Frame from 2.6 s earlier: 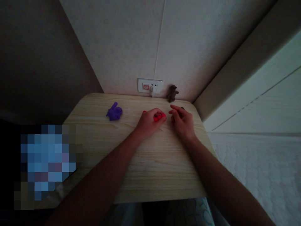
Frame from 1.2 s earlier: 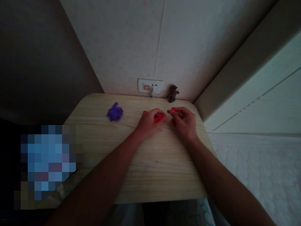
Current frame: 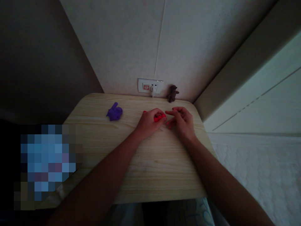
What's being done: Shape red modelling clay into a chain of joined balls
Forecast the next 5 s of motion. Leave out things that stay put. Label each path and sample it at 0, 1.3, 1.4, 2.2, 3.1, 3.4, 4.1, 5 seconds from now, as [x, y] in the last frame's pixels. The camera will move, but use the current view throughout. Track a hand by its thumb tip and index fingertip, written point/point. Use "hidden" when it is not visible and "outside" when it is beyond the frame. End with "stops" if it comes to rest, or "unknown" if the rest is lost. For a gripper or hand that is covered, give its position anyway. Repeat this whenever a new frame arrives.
small red clay ball: hidden hidden [171, 111] [166, 113] stops
right hand: [172, 108]/[173, 110] [171, 109]/[170, 110] [171, 110]/[169, 108] [166, 112]/[167, 112] [164, 114]/[166, 113] [164, 115]/[165, 114] [165, 112]/[166, 111] [164, 115]/[165, 113]

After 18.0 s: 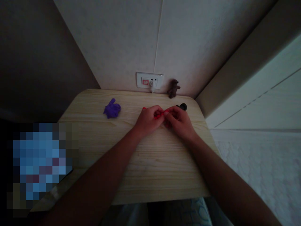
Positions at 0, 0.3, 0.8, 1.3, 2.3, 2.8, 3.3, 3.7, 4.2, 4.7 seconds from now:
red clay chain of joined balls: [159, 116] [158, 115] [158, 116] [159, 115] [159, 116] [158, 115] [159, 115] [159, 115] [144, 101] [133, 98]
left hand: [164, 116]/[165, 116] [165, 116]/[165, 116] [165, 116]/[165, 116] [165, 116]/[165, 116] [164, 116]/[165, 116] [165, 116]/[165, 116] [166, 116]/[166, 114] [166, 116]/[165, 114] [149, 98]/[147, 99] [134, 93]/[134, 96]
right hand: [164, 113]/[165, 114] [164, 113]/[165, 114] [164, 113]/[165, 115] [164, 113]/[165, 115] [164, 112]/[165, 115] [165, 111]/[165, 114] [167, 109]/[167, 112] [167, 109]/[168, 115] [171, 109]/[171, 107] [167, 111]/[165, 111]

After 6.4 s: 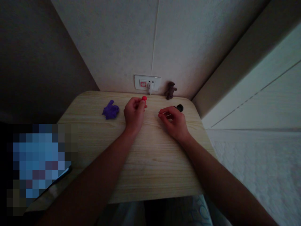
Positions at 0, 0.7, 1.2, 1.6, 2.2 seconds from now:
red clay chain of joined balls: [143, 103] [152, 113] stops
small red clay ball: [160, 114] [167, 112] [167, 109] [170, 104] hidden
left hand: [145, 100]/[144, 102] [155, 114]/[155, 112] [148, 106]/[151, 109] [140, 102]/[144, 107] outside/[182, 1]
right hand: [159, 114]/[158, 114] [160, 111]/[169, 116] [168, 107]/[165, 110] [171, 106]/[167, 103] [169, 61]/outside

